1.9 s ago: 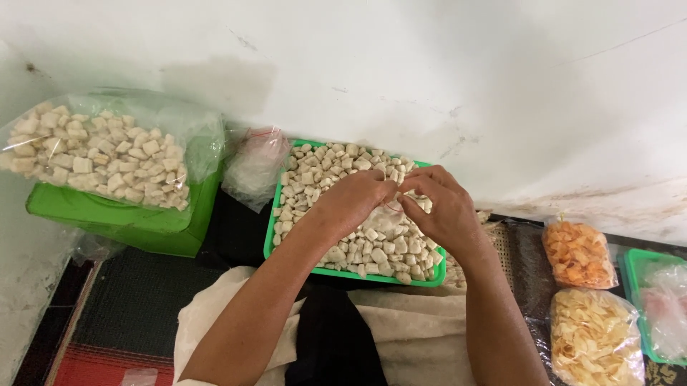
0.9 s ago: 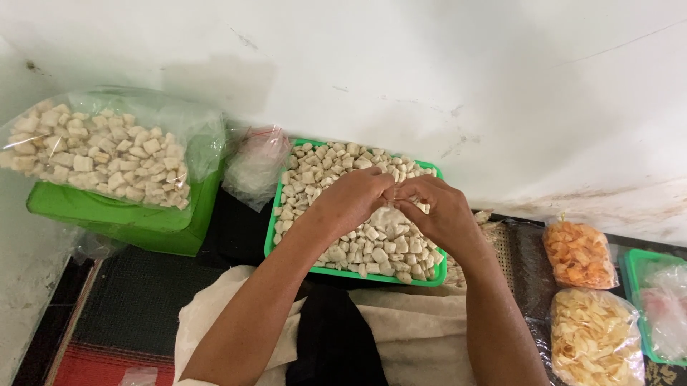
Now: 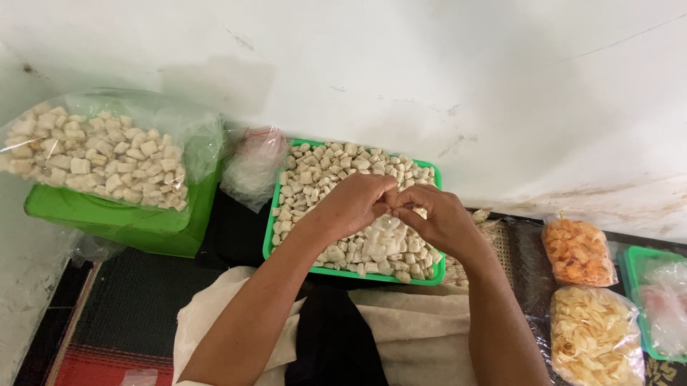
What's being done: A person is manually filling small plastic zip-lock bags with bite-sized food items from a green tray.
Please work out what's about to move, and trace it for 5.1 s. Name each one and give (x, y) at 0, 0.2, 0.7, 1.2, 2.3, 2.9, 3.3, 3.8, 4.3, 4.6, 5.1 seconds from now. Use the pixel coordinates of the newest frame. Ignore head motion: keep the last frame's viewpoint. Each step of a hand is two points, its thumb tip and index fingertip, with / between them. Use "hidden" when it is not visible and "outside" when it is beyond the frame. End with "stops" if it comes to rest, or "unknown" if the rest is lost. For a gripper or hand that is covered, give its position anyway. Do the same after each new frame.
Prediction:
small filled zip-lock bag: (385, 231) (388, 232) (438, 206) (470, 220) hidden hidden hidden hidden hidden hidden hidden
clear pack of empty zip-lock bags: (254, 165) (254, 165) (254, 165) (254, 165) (254, 165) (254, 165) (257, 158) (260, 150) (263, 143) (264, 142) (222, 173)
left hand: (384, 209)/(385, 209) (386, 207)/(386, 208) (398, 198)/(407, 175) (387, 185)/(397, 168) (335, 121)/(341, 104) (258, 95)/(252, 65) (235, 93)/(224, 60) (225, 91)/(221, 59) (231, 97)/(230, 69) (251, 120)/(251, 87) (278, 144)/(283, 138)
right hand: (396, 215)/(396, 209) (402, 215)/(399, 209) (466, 199)/(462, 183) (485, 219)/(485, 215) (453, 226)/(454, 216) (393, 142)/(383, 137) (286, 143)/(284, 142) (286, 147)/(282, 145) (291, 133)/(286, 129) (290, 132)/(284, 126) (305, 122)/(303, 121)

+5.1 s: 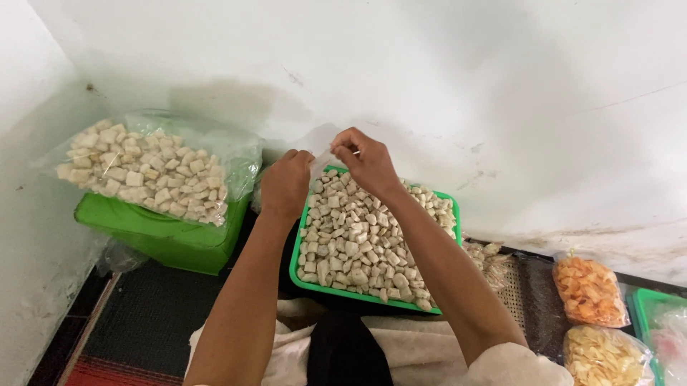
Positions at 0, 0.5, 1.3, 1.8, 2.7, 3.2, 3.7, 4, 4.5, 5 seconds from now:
small clear zip-lock bag with red strip: (325, 152) (353, 157) (348, 147) (393, 148) (416, 213) (402, 225) (411, 203) (411, 208) (404, 221) (402, 226)
clear pack of empty zip-lock bags: (261, 191) (267, 187) (269, 187) (292, 185) (290, 178) (285, 186) stops
left hand: (305, 167)/(310, 161) (320, 170)/(315, 167) (296, 139)/(321, 161) (298, 175)/(295, 166) (298, 183)/(282, 150) (409, 203)/(391, 187) (394, 207)/(394, 202) (396, 214)/(398, 200) (406, 215)/(419, 193) (389, 215)/(390, 213)
right hand: (336, 149)/(334, 147) (373, 142)/(370, 143) (376, 147)/(376, 144) (418, 146)/(421, 142) (445, 201)/(438, 199) (423, 215)/(424, 218) (448, 197)/(428, 196) (434, 207)/(429, 200) (418, 217)/(414, 213) (423, 212)/(415, 209)

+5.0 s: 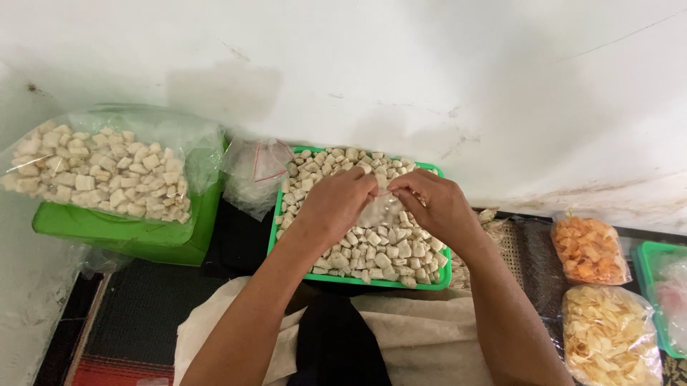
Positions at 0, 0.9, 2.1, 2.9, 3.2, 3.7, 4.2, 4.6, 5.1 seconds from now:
small clear zip-lock bag with red strip: (379, 209) (360, 172) (362, 176) (371, 195) (370, 197) (376, 185) (366, 176) (366, 173) (366, 186)
left hand: (366, 198)/(367, 196) (337, 168)/(342, 167) (337, 178)/(342, 178) (348, 191)/(358, 185) (350, 191)/(357, 190) (355, 180)/(354, 182) (344, 176)/(344, 180) (344, 178)/(344, 179) (346, 183)/(348, 187)
right hand: (400, 193)/(390, 190) (390, 188)/(386, 174) (384, 197)/(383, 185) (383, 185)/(380, 179) (381, 188)/(376, 185) (393, 202)/(392, 179) (396, 214)/(392, 208) (387, 216)/(392, 208) (409, 185)/(408, 173)

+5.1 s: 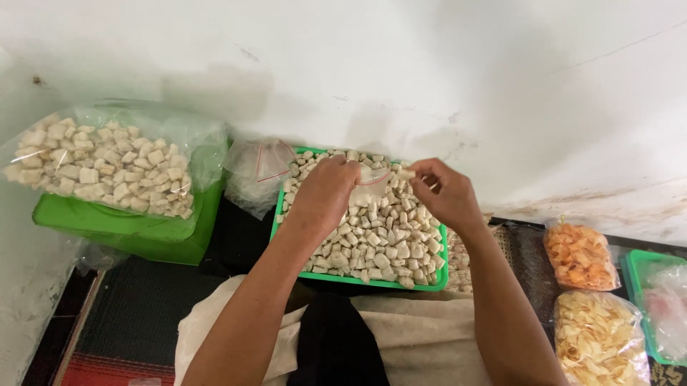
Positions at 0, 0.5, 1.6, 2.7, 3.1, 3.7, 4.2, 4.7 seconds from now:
small clear zip-lock bag with red strip: (369, 187) (380, 198) (380, 186) (365, 174) (376, 194) (380, 206) (377, 196) (367, 185)
left hand: (349, 183)/(351, 187) (355, 193)/(366, 191) (363, 181)/(361, 184) (343, 177)/(344, 176) (356, 188)/(357, 191) (353, 197)/(369, 191) (349, 193)/(364, 186) (335, 186)/(346, 185)
right hand: (411, 186)/(410, 175) (399, 187)/(387, 174) (389, 205)/(389, 193) (384, 205)/(383, 194) (414, 173)/(411, 164) (393, 189)/(392, 194) (423, 174)/(403, 172) (392, 207)/(389, 197)

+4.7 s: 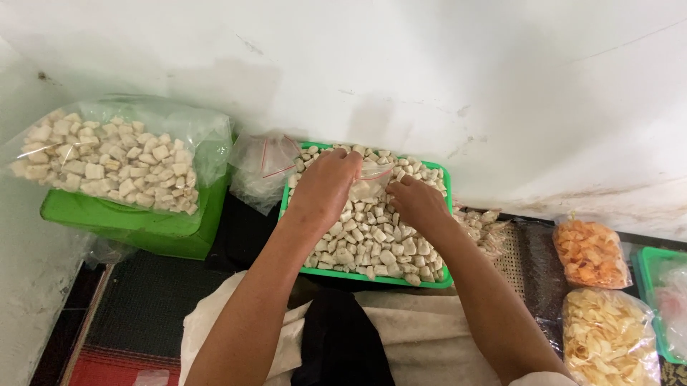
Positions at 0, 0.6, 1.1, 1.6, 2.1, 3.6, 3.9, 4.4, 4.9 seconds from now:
small clear zip-lock bag with red strip: (370, 180) (372, 187) (377, 198) (377, 200) (365, 180) (367, 181) (368, 180) (381, 197) (377, 203)
pale snack cube: hidden hidden hidden hidden hidden hidden (397, 209) (405, 180) hidden
left hand: (338, 182)/(350, 180) (345, 182)/(353, 184) (356, 191)/(365, 186) (352, 194)/(364, 187) (339, 179)/(344, 176) (342, 178)/(347, 180) (338, 180)/(346, 182) (355, 191)/(361, 191) (360, 196)/(368, 193)
right hand: (395, 203)/(393, 193) (404, 179)/(406, 170) (391, 185)/(382, 179) (401, 183)/(389, 189) (397, 209)/(382, 209) (405, 205)/(395, 193) (399, 215)/(394, 201) (403, 189)/(410, 172) (390, 194)/(380, 187)

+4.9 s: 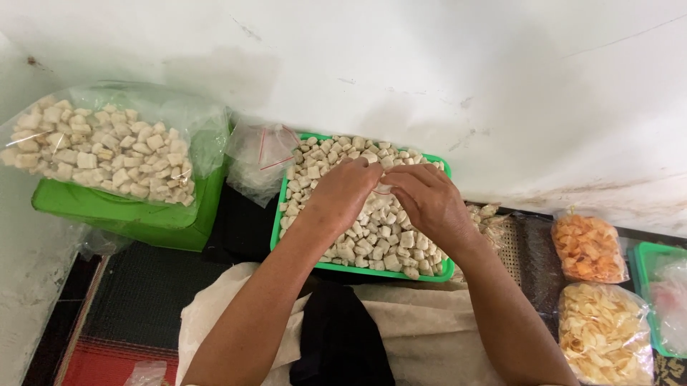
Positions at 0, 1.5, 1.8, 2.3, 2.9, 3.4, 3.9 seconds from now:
small clear zip-lock bag with red strip: (379, 195) (368, 171) (369, 172) (369, 173) (369, 177) stops
left hand: (361, 188)/(370, 185) (344, 168)/(348, 170) (341, 169)/(346, 173) (343, 168)/(349, 171) (337, 174)/(350, 175) stops
right hand: (393, 187)/(382, 179) (391, 194)/(382, 183) (386, 197)/(385, 186) (384, 198)/(384, 193) (387, 200)/(385, 192) (388, 202)/(389, 194) (393, 189)/(391, 186)

